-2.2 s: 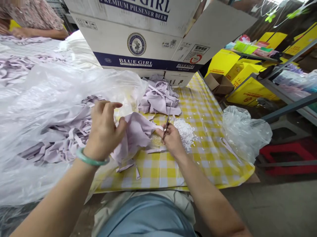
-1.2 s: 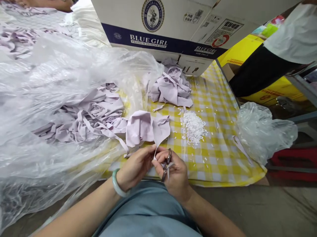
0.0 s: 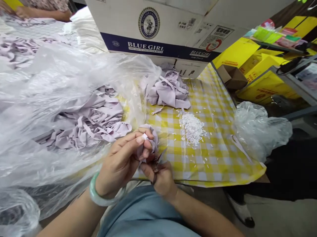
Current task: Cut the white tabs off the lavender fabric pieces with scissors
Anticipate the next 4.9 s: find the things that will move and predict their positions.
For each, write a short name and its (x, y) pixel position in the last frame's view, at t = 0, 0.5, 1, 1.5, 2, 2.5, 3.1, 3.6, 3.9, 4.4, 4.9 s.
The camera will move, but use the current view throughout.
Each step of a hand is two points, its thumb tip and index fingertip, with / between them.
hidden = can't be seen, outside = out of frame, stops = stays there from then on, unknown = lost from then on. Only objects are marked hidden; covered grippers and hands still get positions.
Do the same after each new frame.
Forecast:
metal scissors: (157, 162) (184, 154) (186, 155) (185, 154) (193, 158) (199, 152) (190, 49) (173, 130) (178, 134) (193, 134) (210, 137)
lavender fabric piece: (150, 139) (156, 137) (161, 136) (161, 137) (166, 140) (160, 139) (172, 72) hidden hidden hidden hidden
lavender fabric piece: hidden hidden hidden hidden hidden hidden hidden hidden hidden (108, 121) (164, 137)
left hand: (146, 137)/(151, 147) (178, 143)/(180, 153) (181, 144)/(185, 152) (181, 145)/(186, 153) (193, 147)/(196, 155) (176, 155)/(176, 152) (157, 75)/(167, 57) (172, 124)/(176, 120) (123, 122)/(120, 124) (167, 120)/(169, 125) (146, 147)/(144, 149)
right hand: (141, 164)/(145, 164) (174, 163)/(188, 165) (177, 162)/(190, 166) (177, 160)/(190, 165) (188, 161)/(197, 170) (185, 160)/(189, 152) (177, 56)/(182, 58) (165, 130)/(164, 130) (168, 137)/(174, 134) (170, 144)/(179, 131) (193, 137)/(198, 137)

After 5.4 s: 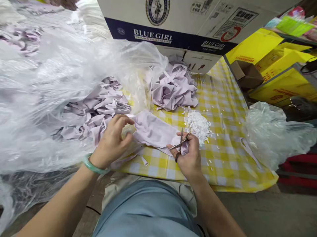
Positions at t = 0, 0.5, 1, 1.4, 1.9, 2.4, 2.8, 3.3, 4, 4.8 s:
metal scissors: (181, 144) (152, 133) (191, 126) (192, 129) (170, 134) (158, 128) (176, 125) (160, 129) (181, 137) (195, 147)
lavender fabric piece: (156, 132) (153, 130) (162, 138) (164, 143) (154, 138) (149, 137) (159, 145) (153, 150) (170, 151) (170, 137)
left hand: (132, 131)/(136, 124) (130, 118)/(131, 120) (118, 114)/(114, 123) (144, 156)/(151, 134) (143, 152)/(149, 156) (147, 150)/(159, 153) (138, 143)/(139, 151) (143, 148)/(146, 162) (174, 125)/(178, 137) (192, 135)/(195, 145)
right hand: (170, 145)/(180, 138) (145, 137)/(152, 126) (175, 132)/(183, 127) (173, 137)/(179, 131) (157, 139)/(163, 127) (152, 136)/(155, 127) (165, 135)/(168, 131) (147, 141)/(154, 138) (164, 139)/(171, 137) (187, 154)/(197, 154)

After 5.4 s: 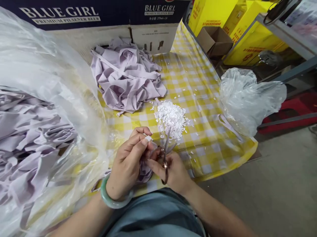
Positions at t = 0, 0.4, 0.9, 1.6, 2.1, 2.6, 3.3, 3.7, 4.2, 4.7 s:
metal scissors: (165, 152) (168, 152) (168, 153) (168, 153) (175, 153) (167, 142) (128, 176) (149, 132) (135, 143) (124, 144)
lavender fabric piece: (144, 171) (125, 163) (127, 161) (129, 160) (134, 157) (103, 194) (125, 143) (113, 151) (106, 155) (94, 160)
left hand: (146, 137)/(152, 151) (155, 146)/(159, 157) (157, 146)/(159, 160) (161, 148)/(166, 161) (170, 145)/(171, 158) (125, 137)/(125, 164) (109, 182)/(112, 184) (79, 224)/outside (103, 196)/(120, 178) (80, 202)/(93, 214)
right hand: (144, 162)/(152, 164) (154, 167)/(170, 160) (153, 169)/(174, 164) (155, 167)/(174, 165) (166, 158)/(182, 164) (136, 162)/(148, 145) (134, 175)/(130, 173) (136, 142)/(143, 136) (119, 159)/(125, 151) (102, 164)/(116, 154)

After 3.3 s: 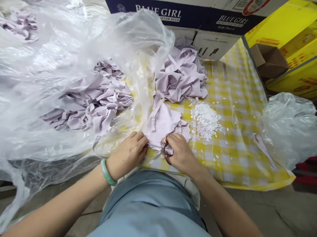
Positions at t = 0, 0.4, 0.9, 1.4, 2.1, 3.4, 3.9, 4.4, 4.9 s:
metal scissors: (163, 149) (196, 120) (188, 123) (180, 120) (195, 147) (199, 151) (204, 146) (210, 9) (198, 65)
lavender fabric piece: (166, 124) (168, 123) (162, 124) (163, 121) (172, 123) (179, 128) (173, 140) (182, 47) hidden
left hand: (146, 148)/(147, 151) (137, 160)/(128, 163) (156, 150)/(163, 146) (162, 140)/(163, 152) (190, 135)/(190, 146) (199, 140)/(201, 151) (171, 150)/(172, 138) (167, 56)/(181, 28) (130, 115)/(137, 116)
right hand: (166, 151)/(166, 147) (182, 125)/(189, 122) (171, 130)/(178, 126) (161, 128)/(168, 126) (182, 153)/(197, 156) (190, 151)/(202, 164) (186, 152)/(198, 127) (192, 37)/(198, 31) (179, 76)/(185, 80)

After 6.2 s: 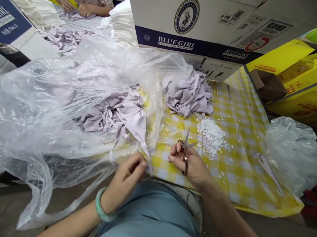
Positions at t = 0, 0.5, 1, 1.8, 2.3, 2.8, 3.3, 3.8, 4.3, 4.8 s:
metal scissors: (185, 149) (139, 119) (130, 119) (203, 156) (210, 162) (200, 159) (197, 159) (203, 161) (205, 162) (206, 162)
lavender fabric piece: (135, 122) (129, 122) (129, 118) (171, 130) (174, 124) (177, 124) (179, 127) (184, 131) (187, 132) (191, 132)
left hand: (148, 162)/(146, 171) (145, 143)/(140, 140) (143, 138)/(137, 135) (192, 162)/(199, 174) (190, 153)/(191, 166) (194, 148)/(194, 158) (198, 147)/(200, 160) (204, 149)/(202, 161) (205, 150)/(202, 162) (208, 152)/(206, 164)
right hand: (168, 157)/(179, 153) (139, 128)/(141, 123) (136, 126)/(136, 121) (185, 157)/(196, 158) (191, 155)/(197, 152) (186, 152)/(189, 145) (184, 157)/(185, 155) (193, 169)/(205, 172) (195, 168)/(208, 175) (195, 167)/(209, 175)

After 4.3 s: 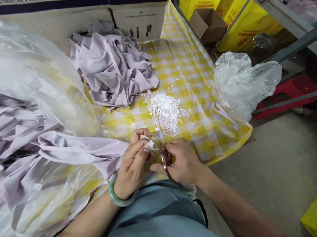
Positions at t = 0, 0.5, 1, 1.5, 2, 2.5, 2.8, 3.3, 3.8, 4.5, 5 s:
metal scissors: (161, 151) (161, 151) (169, 149) (168, 141) (108, 143) (87, 130) (136, 127) (157, 147) (159, 148) (171, 147) (122, 167)
lavender fabric piece: (89, 151) (90, 150) (97, 150) (74, 159) (88, 176) (84, 189) (98, 179) (83, 170) (90, 166) (107, 159) (73, 188)
left hand: (147, 144)/(151, 159) (150, 146)/(155, 159) (158, 140)/(160, 154) (110, 171)/(114, 165) (48, 164)/(58, 166) (56, 187)/(77, 192) (87, 142)/(101, 150) (140, 142)/(147, 152) (144, 144)/(151, 151) (163, 140)/(169, 148) unknown
right hand: (149, 168)/(168, 162) (147, 167)/(168, 163) (160, 154)/(174, 160) (155, 152)/(162, 145) (99, 152)/(102, 149) (52, 153)/(81, 143) (116, 148)/(124, 140) (149, 164)/(166, 160) (149, 163)/(168, 159) (163, 155)/(179, 161) (120, 182)/(119, 163)

